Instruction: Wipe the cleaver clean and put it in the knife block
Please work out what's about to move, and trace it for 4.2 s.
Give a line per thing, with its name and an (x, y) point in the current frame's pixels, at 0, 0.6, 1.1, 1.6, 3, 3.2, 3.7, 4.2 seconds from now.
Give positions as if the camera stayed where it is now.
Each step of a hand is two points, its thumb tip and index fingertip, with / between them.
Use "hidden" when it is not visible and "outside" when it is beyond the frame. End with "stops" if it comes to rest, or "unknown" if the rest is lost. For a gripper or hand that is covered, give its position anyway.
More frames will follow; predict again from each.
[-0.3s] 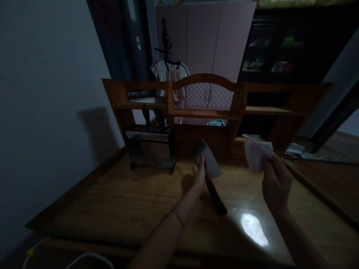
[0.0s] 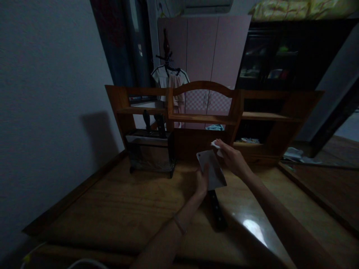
white paper wipe: (217, 146) (218, 173) (215, 162) (215, 168) (224, 199) (227, 189) (216, 194) (236, 218)
right hand: (222, 151)/(215, 143) (219, 185)/(208, 173) (214, 171)/(204, 161) (219, 180)/(208, 168) (225, 196)/(219, 204) (228, 200)/(221, 193) (218, 208)/(208, 192) (240, 217)/(234, 211)

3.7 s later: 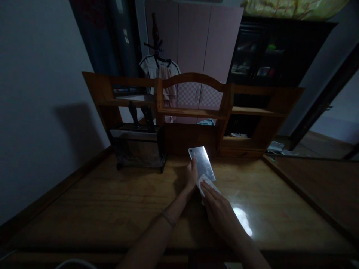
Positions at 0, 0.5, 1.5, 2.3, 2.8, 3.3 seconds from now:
steel cleaver with black handle: (203, 169) (206, 172) (214, 179) (208, 171) (192, 154) (185, 166)
white paper wipe: (206, 186) (225, 208) (217, 202) (211, 183) (208, 168) (255, 195)
right hand: (208, 200)/(198, 185) (228, 206)/(223, 201) (214, 178)/(209, 182) (212, 161)/(206, 176) (212, 154)/(205, 165) (256, 190)/(247, 192)

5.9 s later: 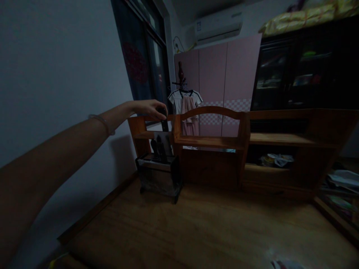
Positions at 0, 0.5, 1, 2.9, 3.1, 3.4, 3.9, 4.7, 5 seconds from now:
steel cleaver with black handle: (164, 138) (166, 151) (164, 156) hidden hidden hidden hidden hidden hidden
black and steel knife block: (159, 177) (159, 177) (159, 177) (258, 202) (280, 203) (294, 202) (296, 201) (292, 202) (292, 202)
left hand: (165, 120)/(167, 118) (167, 146)/(169, 144) (162, 129)/(166, 130) unknown

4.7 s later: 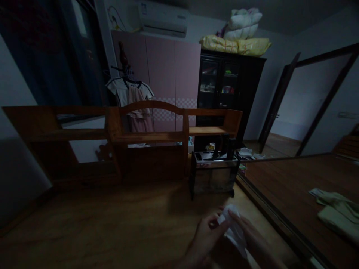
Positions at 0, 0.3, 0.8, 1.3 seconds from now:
left hand: (230, 223)/(226, 225) (225, 225)/(223, 224) (219, 215)/(221, 213) (224, 232)/(226, 215)
right hand: (232, 211)/(222, 212) (235, 223)/(235, 221) (236, 224)/(234, 214) (242, 236)/(234, 218)

